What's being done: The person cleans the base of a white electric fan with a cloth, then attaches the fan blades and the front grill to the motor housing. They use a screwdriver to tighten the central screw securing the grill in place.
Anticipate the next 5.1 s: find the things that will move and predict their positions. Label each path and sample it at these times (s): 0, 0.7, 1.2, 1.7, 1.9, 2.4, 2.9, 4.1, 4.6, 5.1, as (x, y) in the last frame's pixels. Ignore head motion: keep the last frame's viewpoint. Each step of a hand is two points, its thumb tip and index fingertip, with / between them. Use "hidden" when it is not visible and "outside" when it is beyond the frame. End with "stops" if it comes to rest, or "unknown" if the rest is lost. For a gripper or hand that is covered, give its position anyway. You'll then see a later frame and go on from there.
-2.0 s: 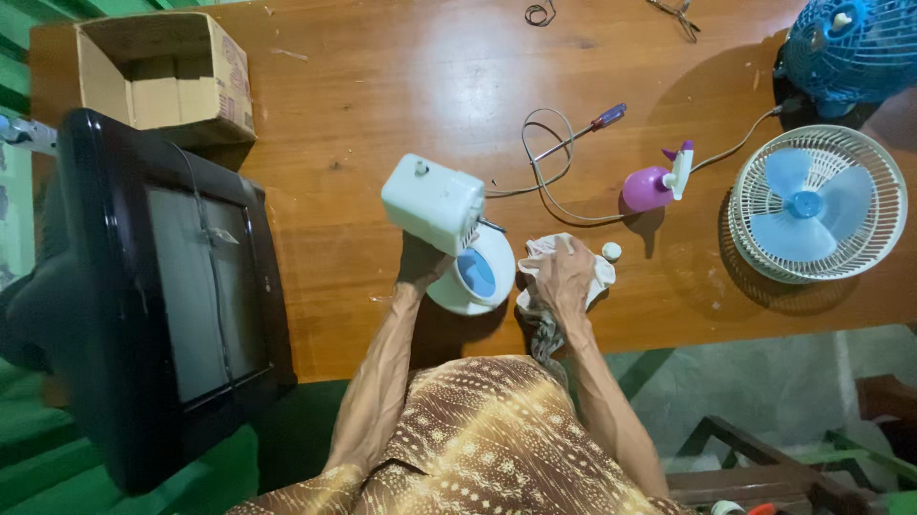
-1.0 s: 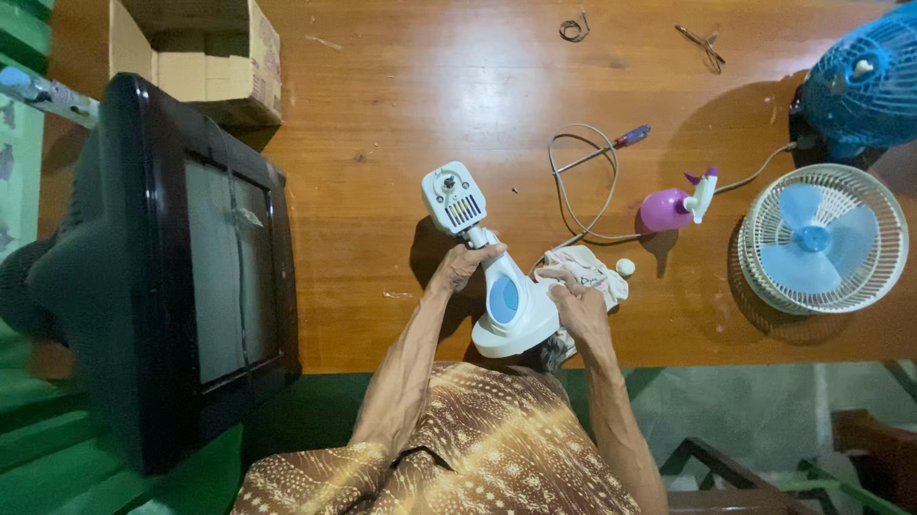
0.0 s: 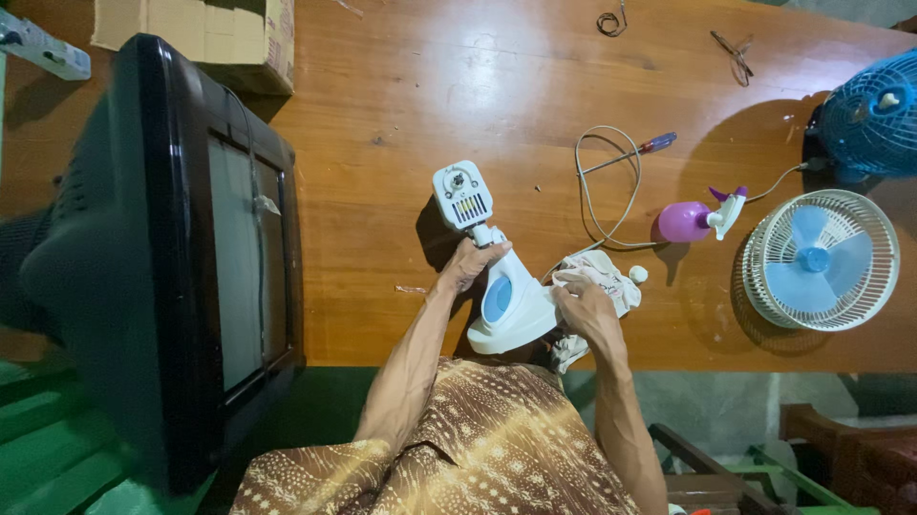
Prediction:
white fan base with motor housing: (493, 253) (484, 243) (505, 235) (516, 241) stops
crumpled white cloth: (595, 292) (595, 292) (637, 302) (602, 294) (625, 300) (612, 314) stops
blue three-blade fan propeller: (814, 260) (814, 260) (814, 260) (814, 260) (814, 260) (814, 260) (814, 260) (849, 299) (785, 305) (766, 320)
white fan grill with open center hole: (825, 259) (825, 259) (825, 259) (825, 259) (825, 259) (825, 259) (825, 259) (825, 259) (825, 259) (806, 299)
left hand: (506, 247)/(502, 245) (498, 254)/(478, 256) (578, 255)/(562, 230) (650, 302)/(642, 282) (707, 319)/(702, 304) (787, 368)/(771, 366) (799, 352)/(786, 341) (859, 314)/(823, 290) (789, 304)/(779, 300) (750, 317)/(742, 311)
right hand: (555, 289)/(558, 305) (560, 285)/(568, 285) (642, 311)/(628, 293) (667, 330)/(660, 322) (706, 340)/(695, 330) (770, 372)/(757, 361) (810, 379)/(801, 368) (888, 352)/(876, 344) (854, 362)/(827, 359) (827, 363)/(796, 366)

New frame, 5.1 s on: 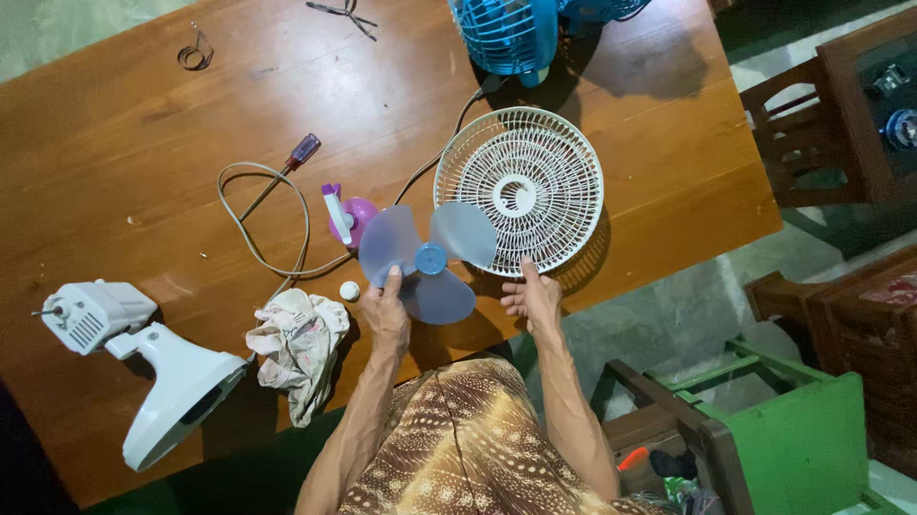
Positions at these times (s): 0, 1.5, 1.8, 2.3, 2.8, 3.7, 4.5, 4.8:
blue three-blade fan propeller: (430, 259) (386, 320) (349, 292) stops
white fan grill with open center hole: (514, 195) (333, 240) (227, 263) (73, 304) (14, 345) outside outside outside
left hand: (394, 271)/(400, 264) (365, 320)/(368, 315) (297, 354)/(299, 351) (44, 432)/(81, 419) (48, 444)/(70, 455) outside outside/(9, 414) outside/(17, 411)
right hand: (528, 261)/(518, 275) (366, 332)/(370, 347) (265, 352)/(276, 366) (157, 366)/(176, 382) (105, 386)/(141, 399) (44, 340)/(74, 349) (48, 309)/(82, 320) (39, 303)/(79, 315)

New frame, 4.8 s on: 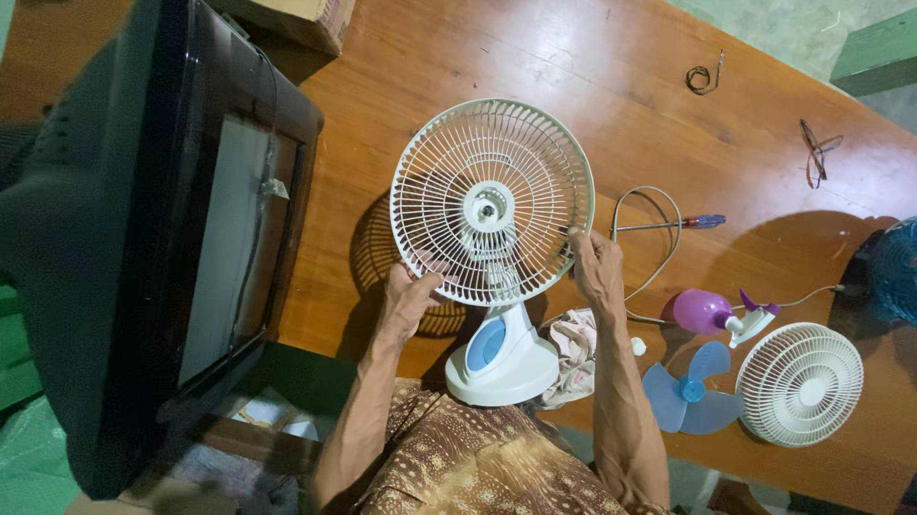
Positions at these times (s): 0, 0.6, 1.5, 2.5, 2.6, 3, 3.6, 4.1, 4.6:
white fan grill with open center hole: (489, 207) (486, 209) (490, 208) (526, 210) stops
screwdriver with blue and red handle: (676, 225) (676, 225) (676, 225) (676, 225) (676, 225) (676, 225) (676, 225) (663, 215) (739, 215)
left hand: (440, 274)/(440, 263) (448, 273)/(439, 265) (448, 275)/(447, 265) (546, 305)/(538, 279) (575, 323)/(571, 302) (595, 313)/(590, 301) (582, 232)/(573, 227) (560, 220)/(549, 214) (587, 228)/(583, 225)
right hand: (576, 229)/(574, 257) (576, 217)/(567, 248) (576, 226)/(569, 252) (612, 297)/(600, 288) (620, 314)/(611, 306) (630, 315)/(627, 308) (678, 227)/(675, 233) (690, 204)/(709, 212) (757, 212)/(779, 210)

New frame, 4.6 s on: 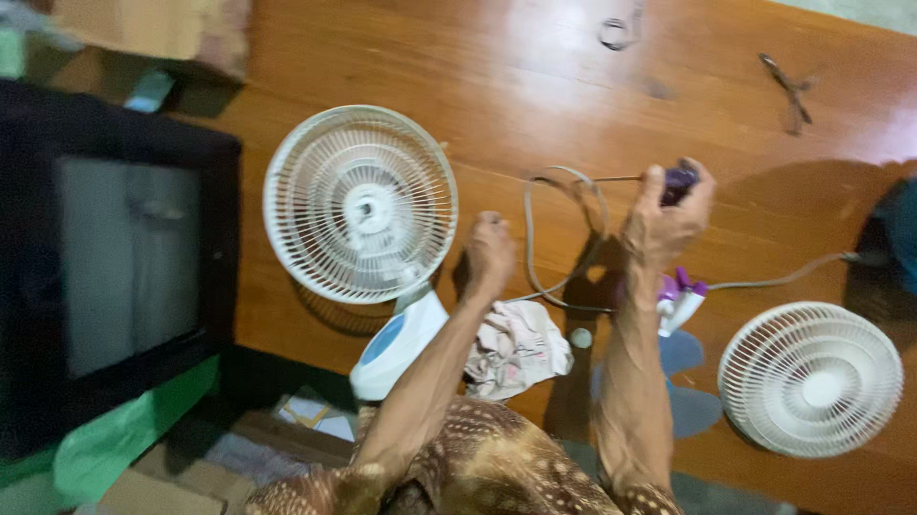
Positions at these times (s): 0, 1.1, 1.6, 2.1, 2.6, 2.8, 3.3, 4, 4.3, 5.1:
screwdriver with blue and red handle: (645, 179) (418, 292) (409, 294) (410, 289) (356, 297) (331, 293) (322, 271) (325, 251) (323, 245) (328, 257)
small metal screw: hidden (371, 282) (375, 285) (381, 286) (388, 272) (388, 252) hidden hidden hidden hidden
left hand: (501, 220)/(499, 216) (373, 283)/(372, 272) (382, 287)/(383, 279) (386, 291)/(385, 277) (397, 271)/(390, 249) (396, 253)/(387, 233) (397, 226)/(387, 215) (384, 225)/(381, 219) (383, 225)/(384, 220) (407, 229)/(395, 217)
right hand: (657, 173)/(684, 164) (462, 276)/(501, 228) (450, 278)/(482, 228) (452, 274)/(483, 217) (401, 279)/(398, 244) (374, 273)/(365, 240) (355, 261)/(336, 232) (351, 248)/(321, 218) (353, 244)/(321, 212) (342, 233)/(347, 212)

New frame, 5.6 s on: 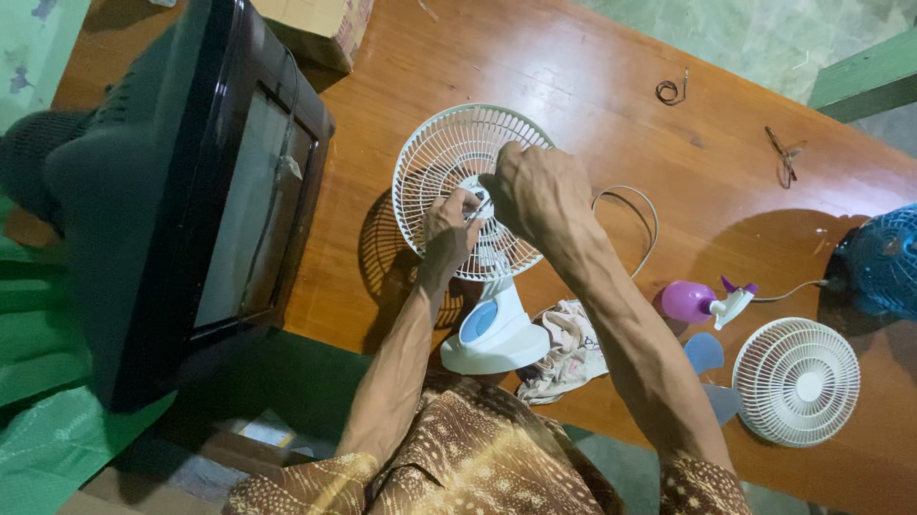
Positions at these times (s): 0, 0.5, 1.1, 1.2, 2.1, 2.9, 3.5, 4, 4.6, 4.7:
right hand: (486, 182)/(522, 176) (503, 170)/(519, 160) (505, 184)/(526, 172) (496, 182)/(533, 179) (497, 185)/(530, 176) (512, 179)/(526, 159) (507, 189)/(528, 163) (506, 178)/(533, 169) (499, 188)/(532, 179) (501, 188)/(529, 177)

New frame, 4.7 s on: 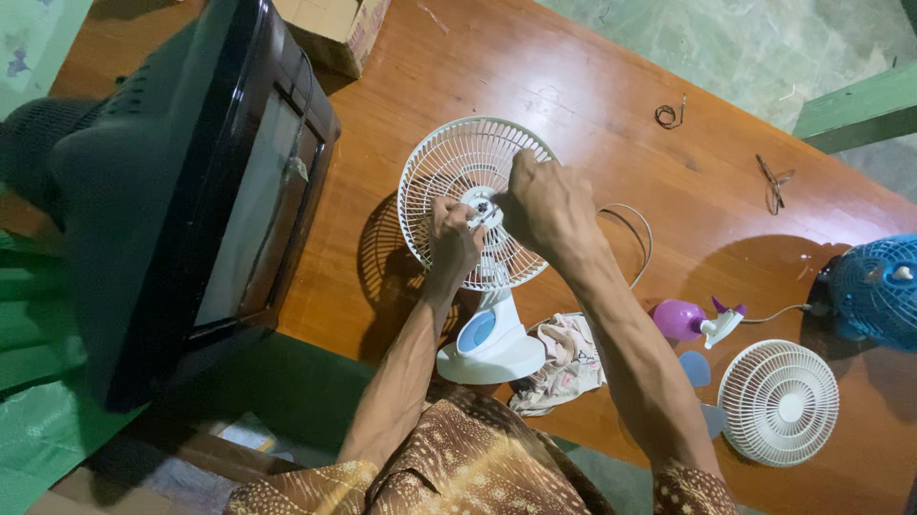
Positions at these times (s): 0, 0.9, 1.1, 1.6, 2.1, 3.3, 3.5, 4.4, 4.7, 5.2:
right hand: (503, 194)/(531, 186) (505, 197)/(531, 189) (508, 200)/(522, 184) (499, 190)/(526, 190) (496, 195)/(515, 186) (503, 199)/(524, 193) (497, 197)/(520, 188) (489, 197)/(512, 189) (493, 189)/(518, 193) (487, 195)/(508, 193)

